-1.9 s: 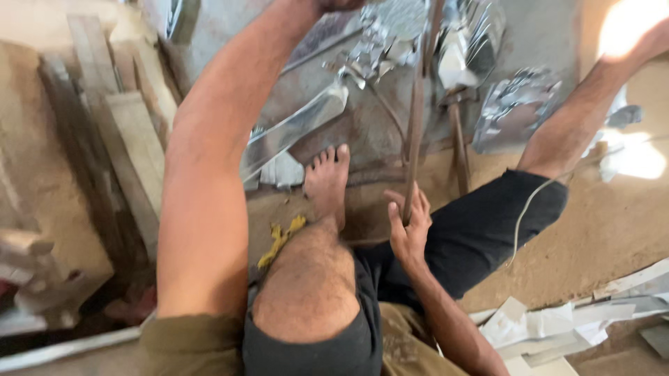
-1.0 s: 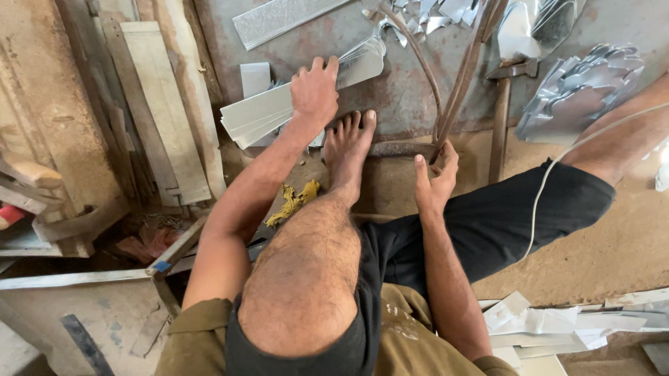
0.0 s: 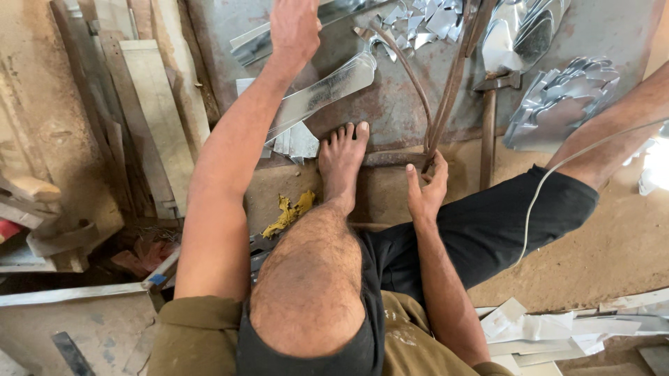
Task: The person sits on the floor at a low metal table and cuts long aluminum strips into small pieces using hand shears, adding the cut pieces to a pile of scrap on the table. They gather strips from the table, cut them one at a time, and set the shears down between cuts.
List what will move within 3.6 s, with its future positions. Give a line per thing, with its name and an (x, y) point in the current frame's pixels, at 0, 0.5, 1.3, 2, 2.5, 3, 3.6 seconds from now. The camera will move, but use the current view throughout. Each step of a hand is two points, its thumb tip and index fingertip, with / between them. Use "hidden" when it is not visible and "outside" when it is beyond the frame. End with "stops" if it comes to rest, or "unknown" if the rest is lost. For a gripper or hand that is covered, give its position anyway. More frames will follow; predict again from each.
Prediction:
long rusty metal shears: (467, 44) (467, 44) (467, 44) (467, 44) (467, 44) (467, 44) (480, 28)
aluminum strip: (318, 52) (338, 67) (396, 72) outside outside outside (395, 57)
right hand: (410, 166)/(435, 148) (363, 154)/(375, 114) (384, 155)/(399, 101) (426, 56)/(439, 42) outside (428, 72)/(499, 35) (406, 199)/(409, 202)

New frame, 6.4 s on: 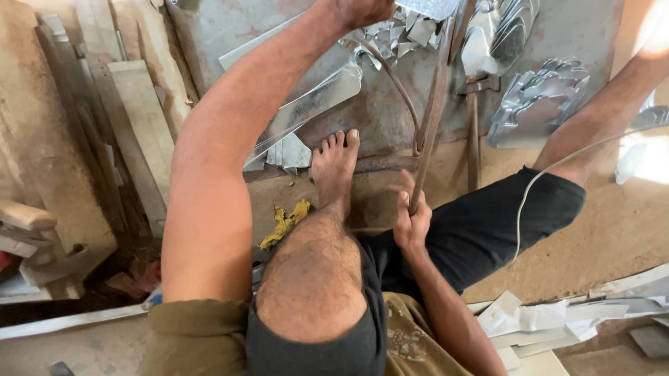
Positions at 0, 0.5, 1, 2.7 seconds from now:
aluminum strip: hidden hidden (287, 72) (295, 114)
right hand: (403, 195)/(402, 181) (399, 188)/(411, 172) (411, 175)/(444, 154) (402, 172)/(422, 154)

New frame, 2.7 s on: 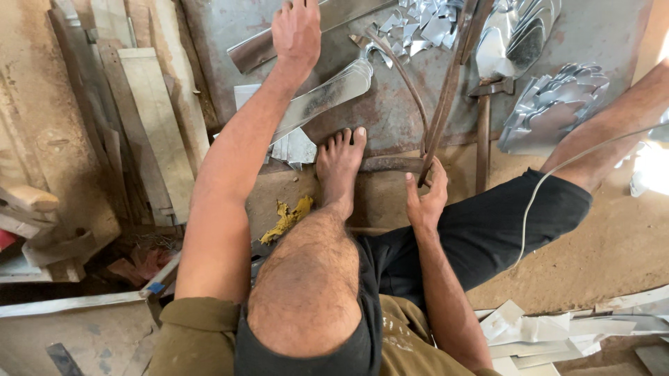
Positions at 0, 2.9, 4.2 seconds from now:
right hand: (409, 174)/(430, 156) (422, 92)/(487, 58) (410, 191)/(404, 186)

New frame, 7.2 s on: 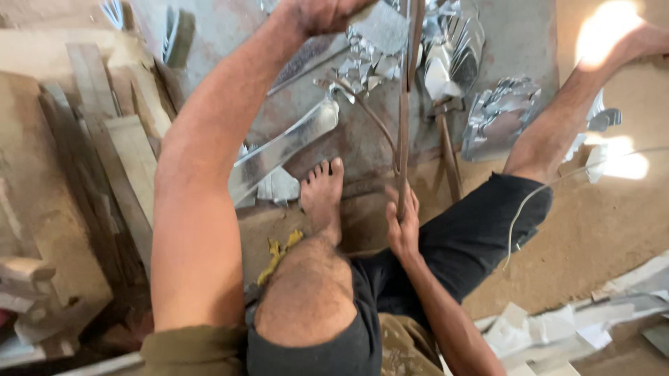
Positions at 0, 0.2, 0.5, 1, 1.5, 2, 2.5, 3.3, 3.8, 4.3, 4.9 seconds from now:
aluminum strip: (361, 19) (357, 18) (253, 35) (271, 151) (265, 148) stops
aluminum strip: (308, 60) (308, 60) (308, 60) (308, 60) (350, 87) (350, 80) (349, 79) (360, 82) (336, 85) (294, 82) (304, 89)
left hand: (358, 6)/(363, 6) (363, 3)/(365, 6) (315, 48)/(324, 33) (302, 151)/(293, 120) (288, 85)/(271, 46) (280, 78)/(271, 55) (280, 78)/(271, 55) (281, 78)/(283, 49) (280, 77)/(286, 45) (246, 82)/(237, 39) (255, 86)/(260, 49)
right hand: (388, 206)/(388, 190) (386, 194)/(405, 176) (394, 197)/(421, 176) (395, 196)/(416, 176) (473, 195)/(577, 191) (368, 185)/(397, 157) (372, 186)/(398, 157) (374, 185)/(398, 156) (374, 178)/(397, 153) (378, 178)/(405, 153) (373, 176)/(396, 153)

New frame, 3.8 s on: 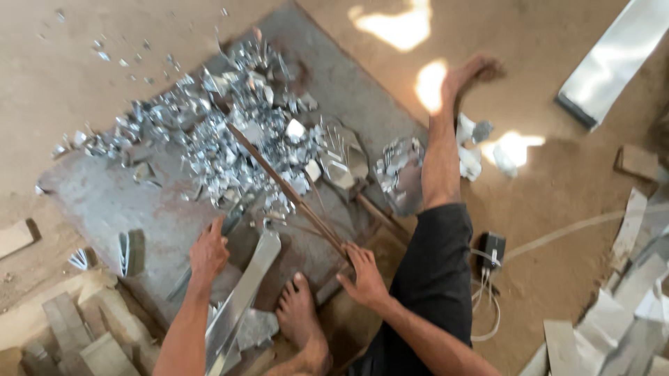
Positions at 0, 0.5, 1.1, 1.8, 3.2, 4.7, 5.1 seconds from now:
aluminum strip: (211, 247) (193, 256) (204, 256) (212, 258) (210, 258) (162, 272) (161, 279)
left hand: (226, 239)/(220, 215) (201, 257)/(183, 230) (210, 256)/(203, 227) (213, 254)/(202, 239) (213, 254)/(204, 246) (282, 222)/(260, 178) (279, 222)/(262, 176)
right hand: (339, 276)/(345, 246) (335, 276)/(342, 244) (334, 276)/(341, 247) (335, 278)/(342, 247) (335, 277)/(341, 247) (308, 287)/(294, 241) (308, 281)/(296, 238)

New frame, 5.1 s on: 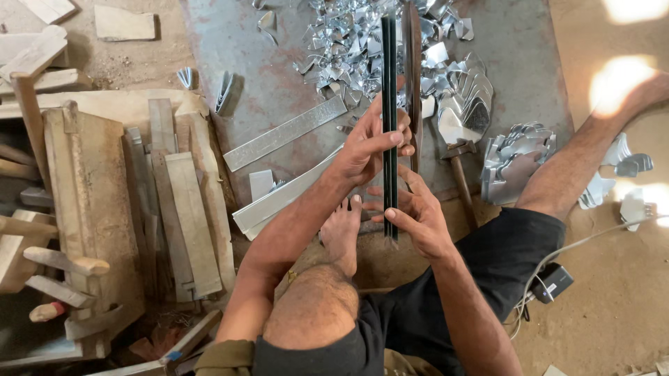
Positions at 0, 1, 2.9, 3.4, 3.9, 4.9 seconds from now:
long rusty metal shears: (413, 99) (413, 99) (413, 99) (422, 118) stops
aluminum strip: (390, 125) (388, 128) (346, 20) (368, 132) (367, 142) (366, 136)
left hand: (399, 139)/(401, 81) (395, 139)/(398, 81) outside (382, 114)/(382, 76) (385, 122)/(385, 84) (380, 119)/(388, 82)
right hand: (389, 209)/(393, 163) (391, 207)/(391, 166) (400, 136)/(448, 100) (397, 255)/(400, 259) (398, 255)/(399, 256) (409, 245)/(400, 245)

